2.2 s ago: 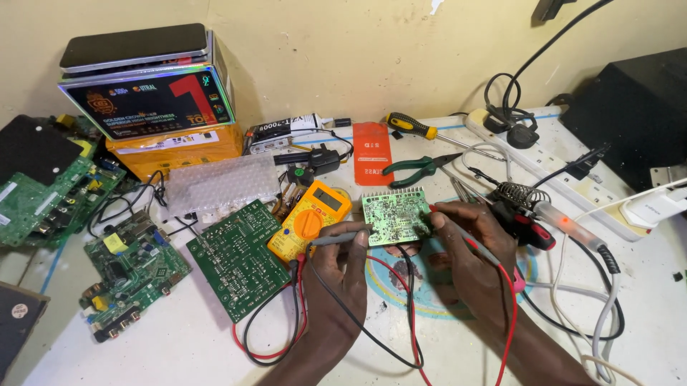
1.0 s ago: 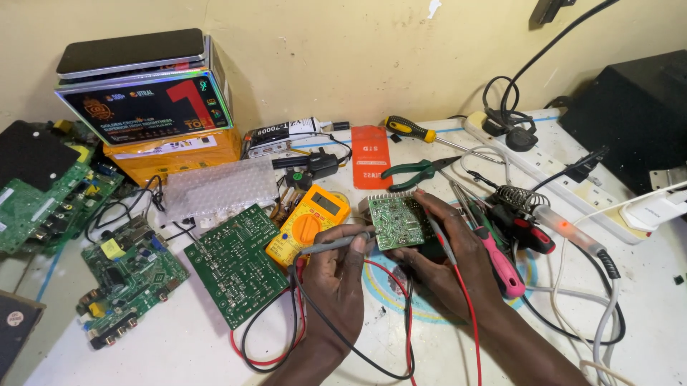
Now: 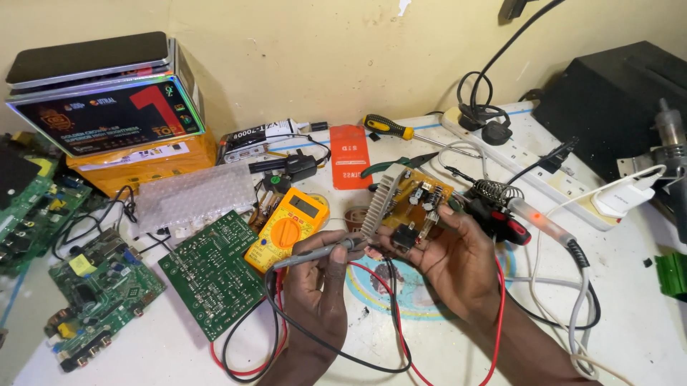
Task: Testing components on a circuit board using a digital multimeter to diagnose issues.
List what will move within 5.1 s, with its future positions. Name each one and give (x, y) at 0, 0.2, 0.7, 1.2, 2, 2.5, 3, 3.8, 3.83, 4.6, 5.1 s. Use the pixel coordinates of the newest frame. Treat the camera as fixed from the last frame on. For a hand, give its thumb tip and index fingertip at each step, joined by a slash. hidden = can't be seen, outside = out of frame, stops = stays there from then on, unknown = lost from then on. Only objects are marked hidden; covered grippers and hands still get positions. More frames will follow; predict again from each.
small circuit board with heatsink: (408, 208) (409, 205) (410, 204) (410, 203) (409, 203) (412, 207) (382, 221) (381, 221) (382, 225) (412, 216) (394, 235)
grey multimeter probe with black lead: (315, 254) (316, 255) (317, 254) (317, 253) (318, 249) (315, 253) (345, 213) (378, 274) (388, 291) (367, 239) (343, 258)
grey multimeter probe with red lead: (472, 220) hidden hidden hidden hidden (475, 220) (444, 242) (434, 243) (438, 246) (446, 242) (465, 249)
left hand: (339, 251)/(346, 235) (340, 251)/(348, 237) (341, 251)/(348, 239) (342, 250)/(347, 238) (343, 247)/(348, 235) (342, 248)/(347, 234) (354, 202)/(367, 197) (398, 269)/(407, 256) (406, 286)/(414, 274) (358, 254)/(355, 254) (370, 251)/(382, 245)
right hand: (442, 211)/(412, 195) (445, 209)/(412, 194) (445, 204)/(414, 193) (444, 203)/(417, 191) (442, 203)/(419, 189) (448, 202)/(419, 193) (408, 222)/(401, 247) (405, 251)/(397, 237) (407, 247)/(401, 239) (417, 236)/(409, 227) (433, 240)/(416, 216)

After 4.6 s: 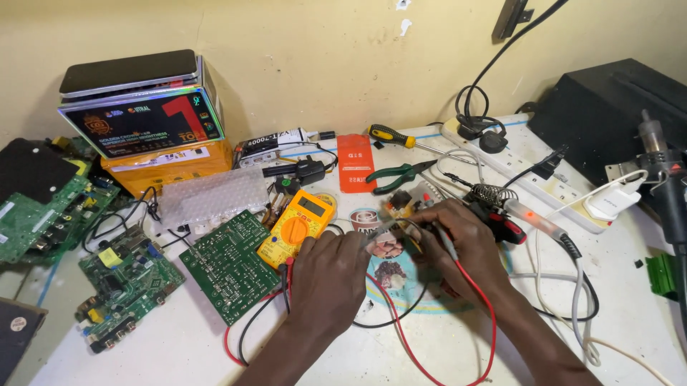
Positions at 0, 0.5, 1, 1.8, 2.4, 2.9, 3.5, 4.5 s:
small circuit board with heatsink: (413, 212) (397, 228) (393, 217) stops
grey multimeter probe with black lead: (372, 235) (351, 249) (350, 259) (356, 260) (370, 262) (373, 259) (363, 250) (358, 235)
grey multimeter probe with red lead: (444, 237) (460, 242) (449, 277) (442, 284) (450, 257) (454, 248) (439, 246) (434, 244)
left hand: (364, 248)/(361, 248) (375, 243)/(386, 239) (376, 256)/(382, 246) (379, 258)/(386, 252) (384, 264)/(389, 257) (385, 258)/(390, 251) (373, 249)/(378, 245) (375, 236)/(371, 249)
right hand: (418, 231)/(411, 224) (432, 234)/(417, 213) (421, 265)/(429, 269) (412, 274)/(428, 283) (421, 260)/(419, 253) (428, 251)/(423, 250) (413, 246)/(412, 248) (409, 250)/(407, 243)

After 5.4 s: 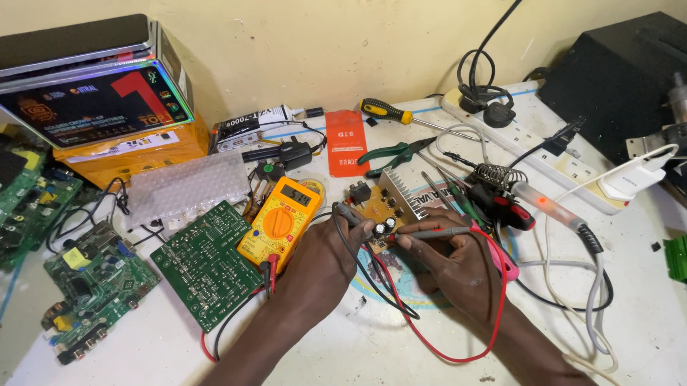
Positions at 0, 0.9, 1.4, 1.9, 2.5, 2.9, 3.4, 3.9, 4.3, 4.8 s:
grey multimeter probe with black lead: (349, 216) (352, 219) (362, 228) (361, 229) (363, 227) (362, 227) (362, 227) (362, 229) (356, 233) (349, 236)
left hand: (370, 221)/(365, 237) (368, 225)/(364, 234) (365, 243)/(366, 231) (361, 244)/(365, 229) (359, 244)/(362, 225) (357, 246)/(364, 224) (356, 247)/(363, 229) (358, 249)/(360, 223) (371, 235)/(368, 237) (368, 236)/(369, 240)

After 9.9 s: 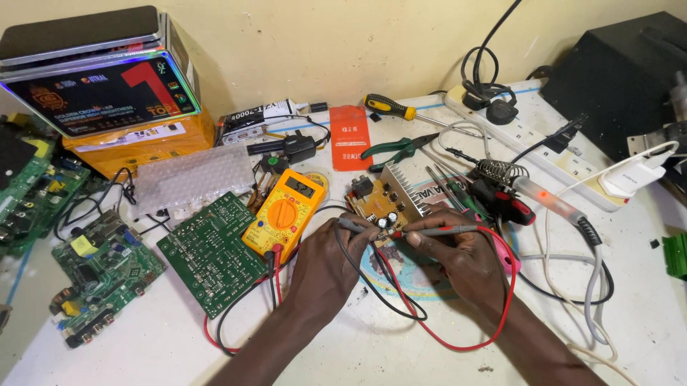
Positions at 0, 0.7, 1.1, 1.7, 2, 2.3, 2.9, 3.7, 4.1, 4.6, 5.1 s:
small circuit board with heatsink: (386, 203) (386, 203) (386, 203) (386, 203) (386, 203) (386, 203) (386, 203) (382, 207) (387, 207) (389, 202) (405, 182)
grey multimeter probe with black lead: (353, 225) (350, 225) (354, 225) (356, 225) (355, 225) (355, 225) (347, 224) (334, 250) (330, 250) (364, 281) (320, 249)
grey multimeter probe with red lead: (440, 229) (441, 228) (442, 228) (442, 228) (442, 229) (442, 228) (446, 237) (456, 242) (496, 255) (437, 217) (471, 202)
left hand: (372, 232)/(371, 231) (370, 231)/(369, 231) (374, 231)/(376, 230) (377, 231)/(376, 231) (377, 231)/(376, 230) (375, 230)/(375, 227) (366, 228)/(363, 227) (337, 235)/(360, 225) (341, 231)/(362, 220) (358, 268)/(384, 252) (351, 220)/(348, 197)
right hand: (411, 236)/(407, 233) (412, 235)/(410, 233) (411, 235)/(409, 234) (412, 236)/(410, 234) (412, 236)/(410, 234) (411, 236)/(411, 235) (415, 240)/(413, 235) (426, 240)/(419, 235) (463, 230)/(456, 213) (411, 213)/(423, 194) (433, 192)/(447, 175)

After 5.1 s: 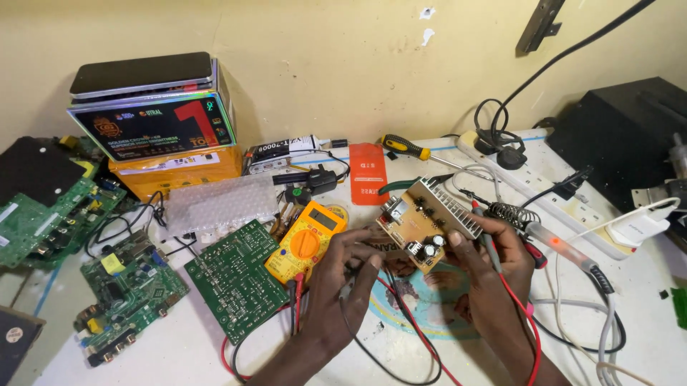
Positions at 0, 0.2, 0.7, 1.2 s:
small circuit board with heatsink: (426, 224) (427, 225) (420, 244) (412, 236)
grey multimeter probe with red lead: (489, 247) (489, 249) (426, 250) (396, 271)
right hand: (454, 235)/(466, 220) (453, 239)/(468, 229) (412, 274)/(414, 261) (410, 299)/(398, 246)

